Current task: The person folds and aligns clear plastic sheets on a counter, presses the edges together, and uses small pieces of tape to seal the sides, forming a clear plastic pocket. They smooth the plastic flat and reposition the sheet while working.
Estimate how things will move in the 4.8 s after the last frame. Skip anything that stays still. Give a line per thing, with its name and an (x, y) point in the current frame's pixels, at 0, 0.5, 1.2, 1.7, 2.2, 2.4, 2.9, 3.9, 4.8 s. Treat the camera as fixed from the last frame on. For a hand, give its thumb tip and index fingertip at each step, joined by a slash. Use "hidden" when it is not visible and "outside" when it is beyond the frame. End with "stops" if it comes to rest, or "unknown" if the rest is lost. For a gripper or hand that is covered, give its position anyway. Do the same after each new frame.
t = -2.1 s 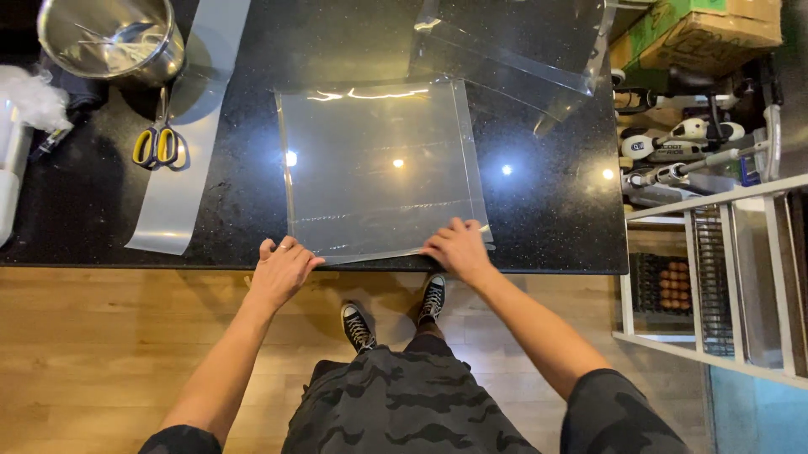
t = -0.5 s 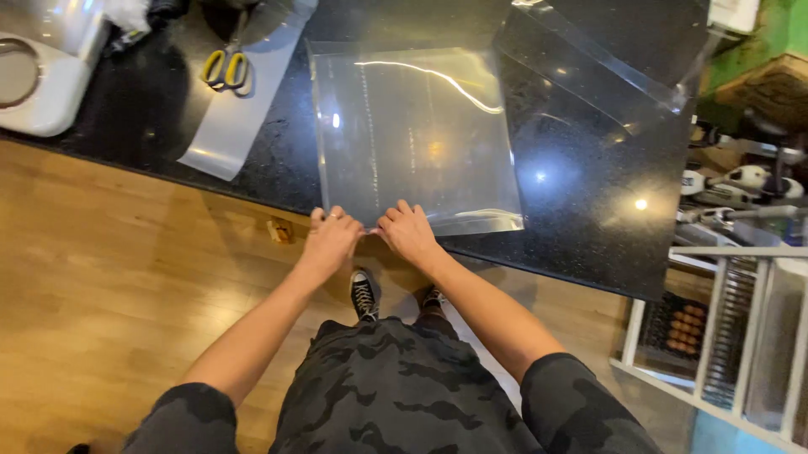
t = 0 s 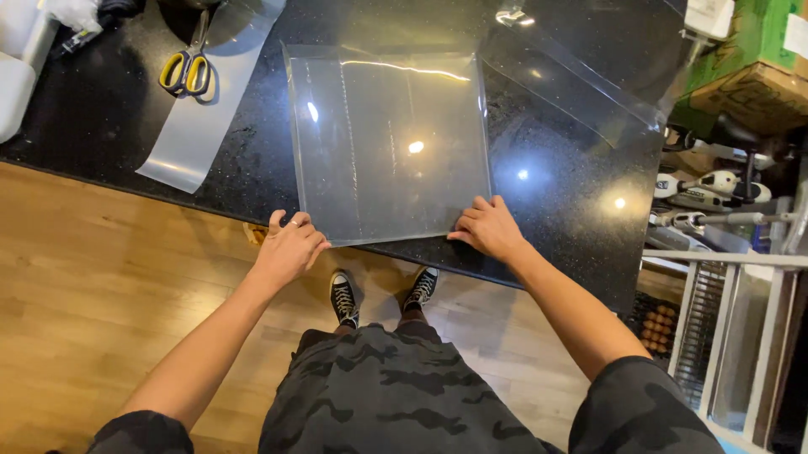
clear plastic sheet with folded edges: (389, 145) (389, 146) (393, 170) (536, 158) (594, 209) (623, 221) (628, 232) (653, 210) (642, 195)
left hand: (326, 245)/(317, 244) (321, 248)/(315, 246) (435, 233)/(431, 208) outside outside outside outside outside outside
right hand: (452, 239)/(464, 232) (478, 236)/(480, 231) (468, 228)/(452, 211) outside outside outside outside outside outside

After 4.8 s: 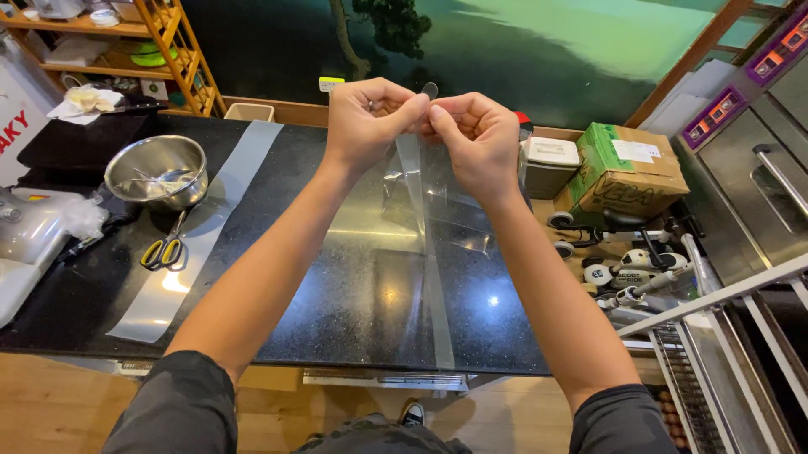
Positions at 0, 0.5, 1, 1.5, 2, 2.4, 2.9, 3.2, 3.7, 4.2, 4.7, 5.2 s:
clear plastic sheet with folded edges: (423, 233) (417, 230) (414, 229) (453, 242) (491, 261) (461, 210) (425, 192) (413, 173) (383, 181) (405, 285) (400, 232) (392, 245)
thin translucent protective film: hidden hidden hidden hidden hidden (452, 206) (381, 195) (360, 150) (362, 163) (406, 247) (404, 208) (407, 209)
left hand: (422, 102)/(420, 103) (399, 95)/(404, 103) (394, 108)/(394, 118) (417, 126)/(422, 132) (473, 161)/(465, 157) (435, 169)/(433, 184) (326, 156)/(337, 161) (386, 141)/(361, 131) (376, 153)/(383, 160) (442, 174)/(441, 169) (434, 141)/(432, 148) (446, 140)/(444, 119)
right hand: (436, 108)/(433, 107) (427, 106)/(424, 105) (419, 115)/(424, 116) (427, 144)/(456, 119) (474, 175)/(477, 147) (546, 163)/(547, 134) (564, 239)/(573, 218) (546, 255)/(559, 236) (492, 294)/(496, 251) (461, 188)/(471, 160) (472, 196)/(475, 150) (467, 160)/(469, 140)

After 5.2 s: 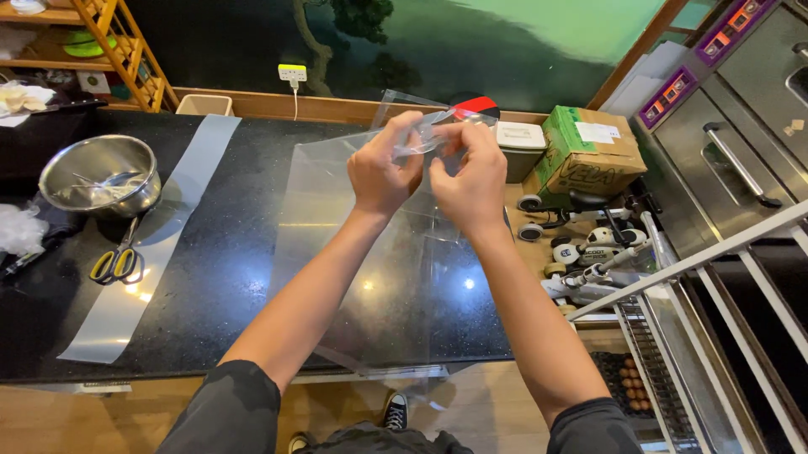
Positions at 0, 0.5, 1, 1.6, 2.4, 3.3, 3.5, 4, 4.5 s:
clear plastic sheet with folded edges: (366, 246) (356, 216) (359, 188) (364, 200) (350, 189) (326, 186) (331, 194) (329, 193) (348, 181)
thin translucent protective film: (379, 208) (343, 184) (276, 174) (255, 211) (280, 152) (218, 176) (209, 184) (223, 187) (272, 160)
left hand: (415, 135)/(412, 113) (360, 113)/(370, 131) (163, 138)/(164, 126) (254, 194)/(227, 198) (241, 92)/(255, 110) (236, 47)/(239, 9) (248, 66)/(265, 57) (230, 79)/(263, 44) (285, 64)/(289, 53)
right hand: (438, 155)/(439, 134) (447, 158)/(445, 151) (498, 141)/(493, 148) (523, 145)/(516, 152) (356, 154)/(364, 139) (337, 127)/(352, 90) (340, 124)/(356, 91) (340, 135)/(346, 118) (350, 130)/(358, 103)

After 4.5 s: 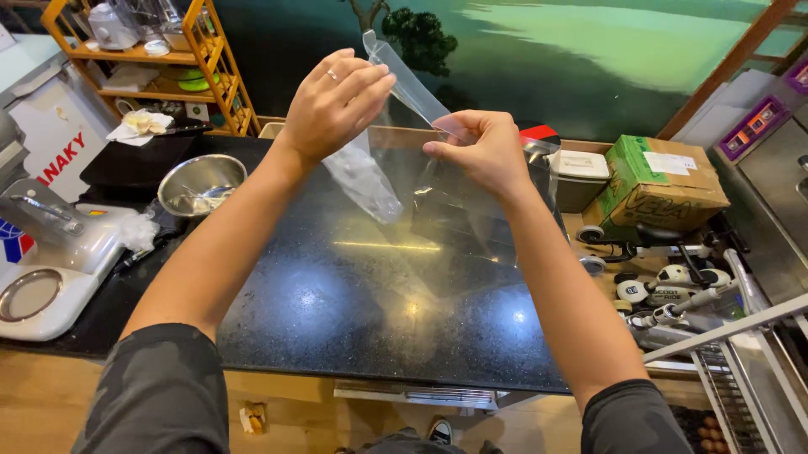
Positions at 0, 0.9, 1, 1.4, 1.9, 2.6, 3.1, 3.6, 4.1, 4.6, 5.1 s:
clear plastic sheet with folded edges: (423, 195) (441, 214) (445, 213) (459, 200) (454, 196) (507, 204) (543, 187) (518, 182) (451, 216) (449, 247) (414, 255)
thin translucent protective film: (360, 174) (371, 197) (369, 194) (367, 204) (397, 190) (291, 246) (273, 246) (307, 302) (244, 249) (276, 245) (276, 245)
left hand: (379, 92)/(384, 83) (374, 126)/(368, 104) (381, 124)/(350, 94) (323, 104)/(330, 122) (402, 185)/(381, 193) (235, 218)/(251, 215) (296, 245)/(284, 246) (308, 307)/(299, 304) (302, 256)/(274, 239) (390, 202)/(399, 202) (492, 149)/(488, 161)
right hand: (428, 149)/(436, 126) (450, 171)/(450, 159) (454, 174)/(455, 161) (484, 188)/(488, 177) (501, 163)/(515, 161) (625, 146)/(636, 154) (618, 164)/(634, 169) (590, 149)/(611, 152) (506, 189)/(519, 175) (476, 214)/(484, 199) (510, 145)/(518, 121)

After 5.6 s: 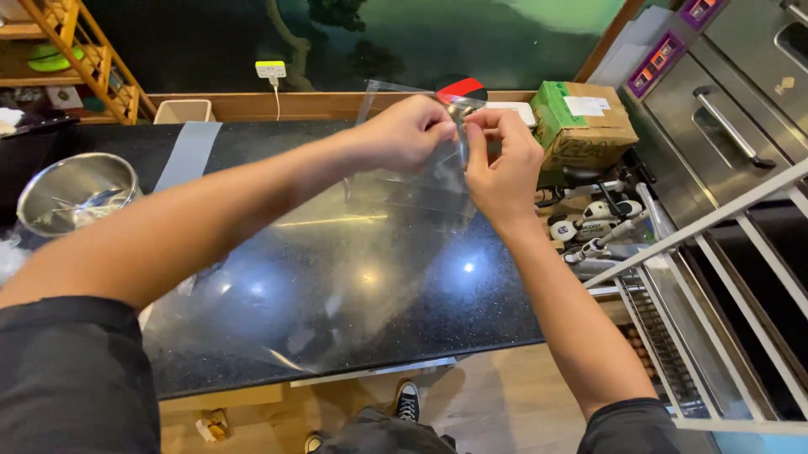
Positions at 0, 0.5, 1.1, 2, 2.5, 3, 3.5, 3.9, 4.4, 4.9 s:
clear plastic sheet with folded edges: (328, 252) (325, 258) (325, 256) (310, 256) (320, 170) (300, 198) (385, 248) (396, 283) (413, 234) (407, 265)
left hand: (456, 129)/(447, 145) (437, 165)/(430, 181) (434, 161)/(423, 181) (421, 134)/(419, 142) (80, 86)/(94, 120) (114, 161)/(110, 171) (248, 192)/(238, 180) (235, 207)/(242, 203) (229, 177)/(225, 181) (264, 218)/(259, 206)
right hand: (470, 126)/(472, 123) (454, 171)/(450, 166) (458, 178)/(445, 165) (435, 130)/(430, 141) (523, 125)/(488, 120) (355, 95)/(364, 76) (275, 190)/(270, 182) (282, 212)/(286, 217) (260, 184)/(271, 183) (286, 212)/(291, 218)

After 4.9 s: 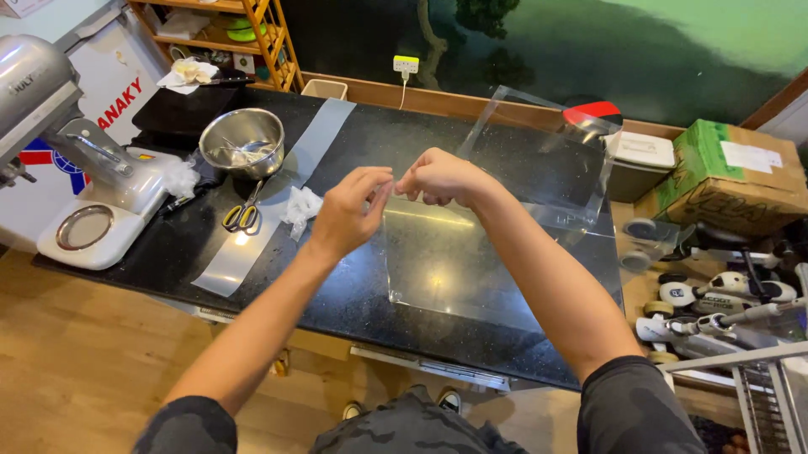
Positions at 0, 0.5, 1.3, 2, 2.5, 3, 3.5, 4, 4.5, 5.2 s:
clear plastic sheet with folded edges: (499, 265) (490, 290) (485, 258) (492, 243) (480, 229) (465, 244) (442, 244) (439, 242) (437, 236) (433, 234)
left hand: (386, 186)/(385, 174) (368, 204)/(376, 195) (372, 171)/(377, 157) (383, 171)/(379, 170) (384, 155)/(384, 181) (450, 161)/(437, 142) (573, 196)/(567, 199) (577, 203)/(575, 212) (568, 204)/(574, 210) (569, 199)/(570, 197)
right hand: (400, 188)/(403, 195) (384, 197)/(401, 203) (382, 152)/(388, 153) (394, 171)/(393, 174) (445, 129)/(461, 110) (602, 200)/(605, 187) (599, 204)/(612, 194) (603, 210)/(604, 199) (591, 226)/(591, 212) (584, 196)/(579, 204)

